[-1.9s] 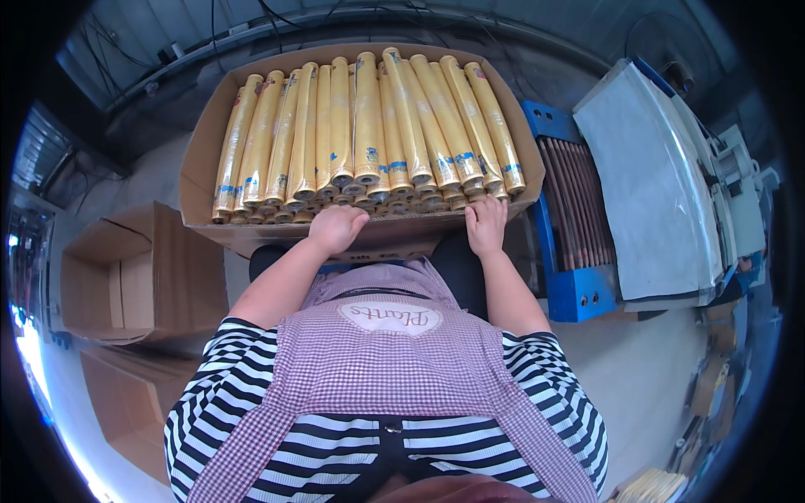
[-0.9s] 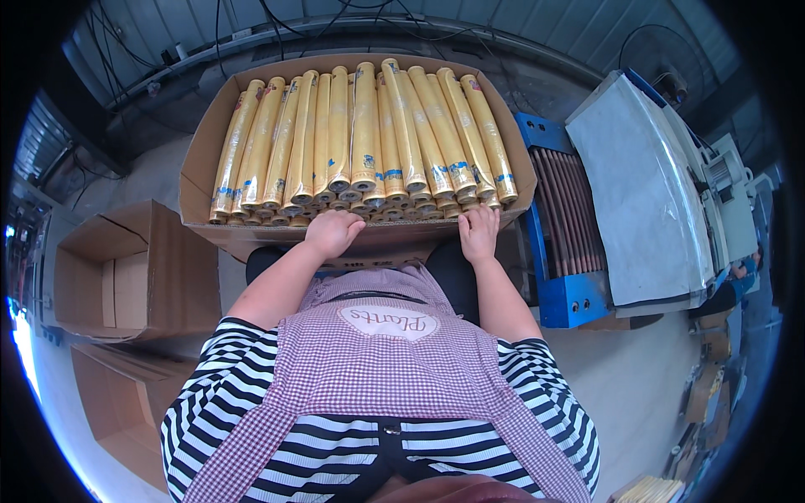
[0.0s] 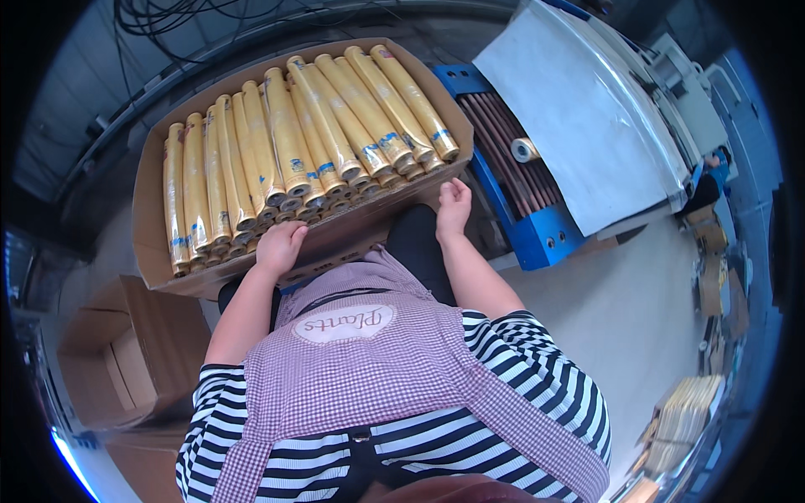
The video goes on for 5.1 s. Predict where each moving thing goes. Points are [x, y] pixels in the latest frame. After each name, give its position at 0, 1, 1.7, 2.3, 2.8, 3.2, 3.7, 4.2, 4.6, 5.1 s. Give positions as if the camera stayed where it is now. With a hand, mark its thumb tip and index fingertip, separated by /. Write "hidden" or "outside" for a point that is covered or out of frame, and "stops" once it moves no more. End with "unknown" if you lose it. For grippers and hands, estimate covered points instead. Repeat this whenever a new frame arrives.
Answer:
yellow shrink-wrapped roll: [525, 150] [475, 181] [312, 208] [312, 206] [380, 85] [417, 73] [408, 91] stops
left hand: [305, 228]/[303, 226] [304, 225]/[303, 222] [215, 163]/[211, 155] [223, 152]/[242, 144] [334, 199]/[330, 178] [282, 229]/[283, 225] stops
right hand: [445, 184]/[452, 179] [448, 211]/[442, 205] [474, 242]/[456, 239] [444, 271]/[416, 261] [443, 161]/[421, 155] [453, 127]/[449, 124] [454, 129]/[458, 124] [452, 142]/[446, 139] [411, 205]/[416, 179] [413, 208]/[417, 181]

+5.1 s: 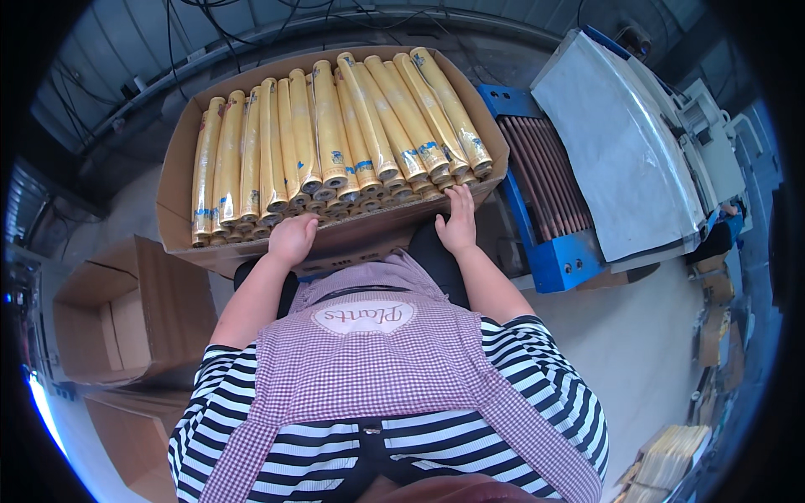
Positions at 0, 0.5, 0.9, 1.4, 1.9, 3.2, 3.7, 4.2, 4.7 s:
yellow shrink-wrapped roll: hidden hidden hidden hidden hidden [572, 191] [572, 191] [572, 191] [552, 187]

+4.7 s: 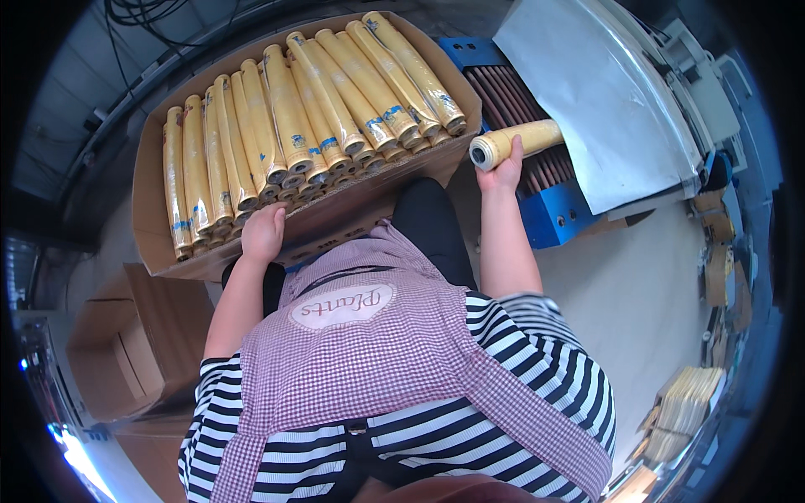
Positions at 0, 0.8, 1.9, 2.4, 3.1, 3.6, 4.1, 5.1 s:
yellow shrink-wrapped roll: [522, 141] [410, 191] [339, 226] [251, 122] [256, 141] [272, 175] [293, 183] [287, 88]
yellow shrink-wrapped roll: hidden [534, 150] [534, 150] [488, 141] [394, 71] [349, 99] [349, 99] [347, 91]
left hand: [281, 210]/[283, 206] [366, 232]/[366, 169] [281, 319]/[271, 265] [279, 175]/[258, 153] [249, 238]/[257, 204] [245, 315]/[266, 262] [256, 317]/[270, 257] [365, 166]/[350, 127]
right hand: [521, 138]/[500, 130] [340, 214]/[337, 204] [463, 135]/[441, 132] [493, 137]/[483, 135] [394, 124]/[402, 109] [368, 36]/[362, 33] [362, 46]/[351, 55] [347, 129]/[355, 109]

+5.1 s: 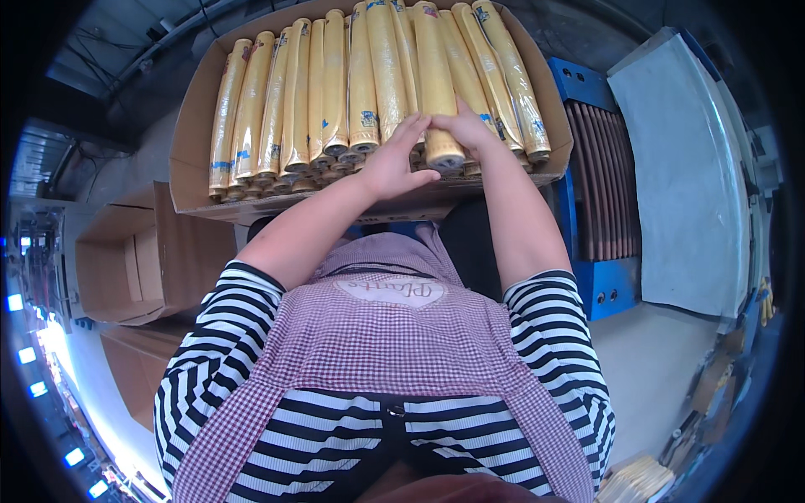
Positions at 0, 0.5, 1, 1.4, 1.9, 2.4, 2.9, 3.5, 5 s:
yellow shrink-wrapped roll: [436, 82] [417, 81] [420, 182] [466, 140] [476, 58] [479, 64] stops
left hand: [432, 173]/[429, 124] [413, 167]/[419, 128] [328, 75]/[349, 56] [371, 111]/[368, 89] [360, 181]/[360, 175] [364, 188]/[369, 183] [360, 246]/[374, 222] [351, 246]/[375, 227] [357, 237]/[373, 217]
right hand: [425, 124]/[439, 102] [416, 120]/[423, 102] [485, 317]/[477, 262] [502, 270]/[492, 222] [494, 133]/[500, 104] [494, 171]/[498, 179] [494, 177]/[497, 183] [496, 184]/[498, 187] [492, 185]/[499, 188]

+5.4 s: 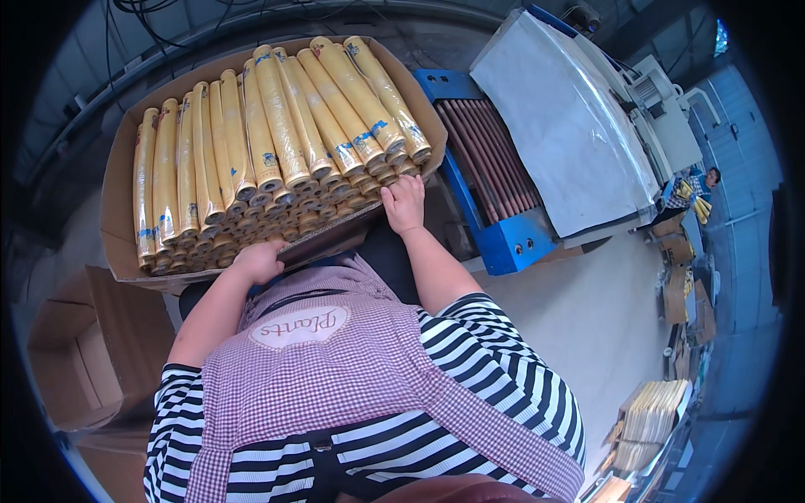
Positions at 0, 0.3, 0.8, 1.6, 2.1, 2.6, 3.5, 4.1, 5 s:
yellow shrink-wrapped roll: hidden hidden [512, 175] [512, 175] [446, 195] [251, 198] [167, 167] [135, 180] [129, 194]
left hand: [280, 267]/[286, 247] [281, 267]/[285, 247] [283, 266]/[284, 247] [280, 252]/[281, 233] [283, 231]/[283, 212] [179, 106]/[194, 99] [211, 184]/[194, 174] [157, 222]/[145, 220] [223, 224]/[223, 223]
right hand: [383, 190]/[390, 192] [383, 190]/[389, 191] [384, 189]/[390, 192] [493, 191]/[470, 195] [408, 228]/[384, 216] [348, 291]/[327, 264] [257, 222]/[255, 198] [385, 257]/[384, 242] [410, 229]/[410, 225]

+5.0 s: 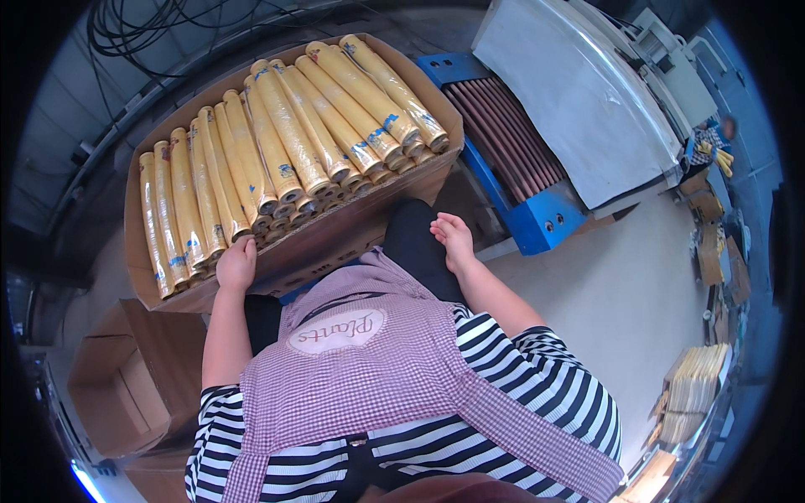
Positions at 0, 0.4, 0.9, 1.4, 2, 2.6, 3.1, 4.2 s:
yellow shrink-wrapped roll: hidden hidden [529, 152] [529, 152] [507, 157] [299, 234] [239, 213] [167, 202]
left hand: [250, 240]/[250, 239] [252, 241]/[251, 240] [248, 242]/[246, 239] [247, 240]/[245, 237] [250, 241]/[248, 239] [181, 161]/[199, 146] [219, 178]/[221, 177] [173, 263]/[176, 273]
right hand: [438, 219]/[438, 214] [439, 227]/[440, 219] [422, 232]/[433, 213] [421, 225]/[432, 210] [489, 151]/[485, 151] [446, 281]/[404, 262] [343, 244]/[326, 216] [394, 249]/[390, 237]

